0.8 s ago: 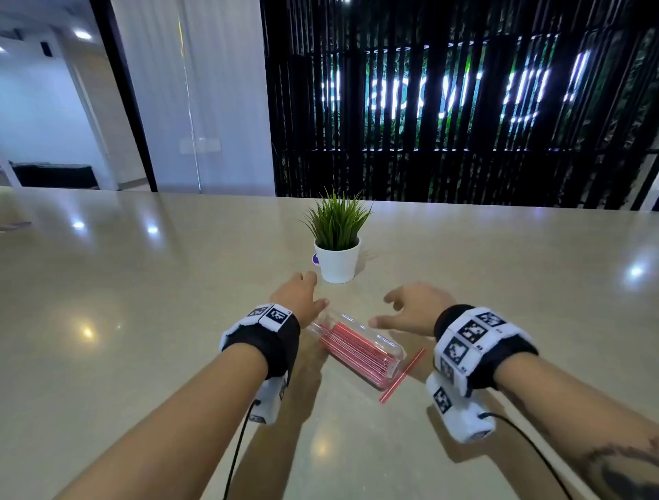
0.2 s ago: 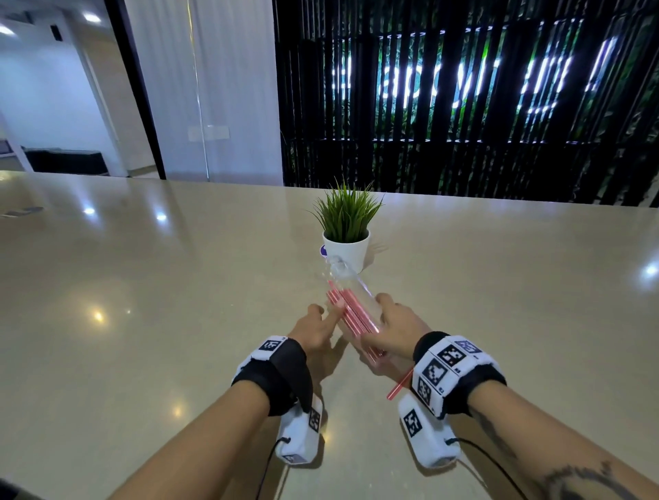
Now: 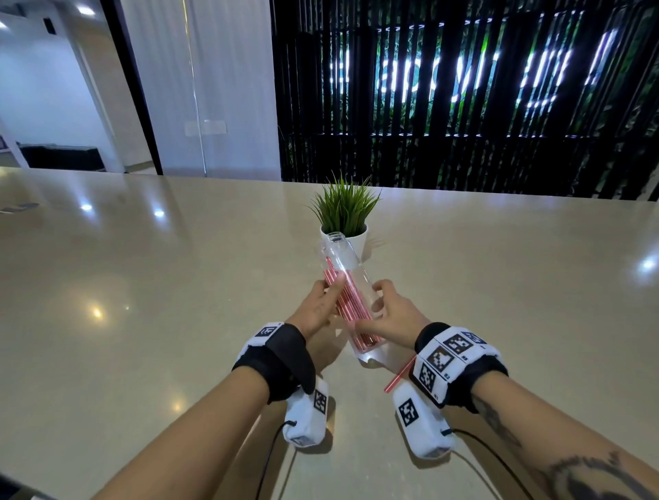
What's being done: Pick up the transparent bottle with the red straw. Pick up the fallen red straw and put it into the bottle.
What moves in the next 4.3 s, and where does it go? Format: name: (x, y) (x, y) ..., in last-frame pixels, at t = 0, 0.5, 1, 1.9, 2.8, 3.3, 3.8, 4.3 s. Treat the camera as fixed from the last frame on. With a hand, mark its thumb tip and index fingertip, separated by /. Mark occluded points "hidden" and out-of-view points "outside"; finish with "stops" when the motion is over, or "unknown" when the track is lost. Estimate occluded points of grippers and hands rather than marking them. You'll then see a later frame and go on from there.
transparent bottle containing red straws: (352, 297) (322, 262) (328, 285) (349, 301) (353, 290) stops
single red straw: (404, 372) (404, 372) (405, 375) (426, 232) (360, 212) (350, 227) (352, 220) hidden
left hand: (345, 271)/(338, 281) (332, 250)/(312, 244) (341, 279)/(321, 257) (365, 296)/(342, 268) (365, 295)/(347, 257) stops
right hand: (350, 324)/(369, 286) (399, 321)/(389, 321) (417, 361)/(411, 366) (427, 220)/(433, 211) (360, 203)/(364, 200) (340, 238)/(330, 192) (353, 188)/(356, 191) (342, 198)/(365, 150)

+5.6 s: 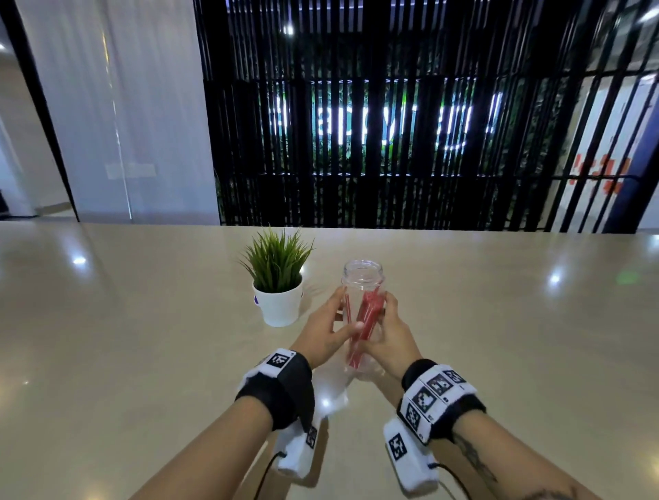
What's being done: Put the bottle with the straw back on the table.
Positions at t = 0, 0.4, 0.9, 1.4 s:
transparent bottle containing red straws: (362, 318) (362, 301) (369, 301) (368, 301)
left hand: (368, 321)/(356, 285) (366, 302)/(351, 274) (372, 308)/(363, 288) (353, 314)/(339, 289)
right hand: (353, 342)/(373, 291) (358, 321)/(369, 284) (365, 326)/(380, 301) (361, 337)/(385, 304)

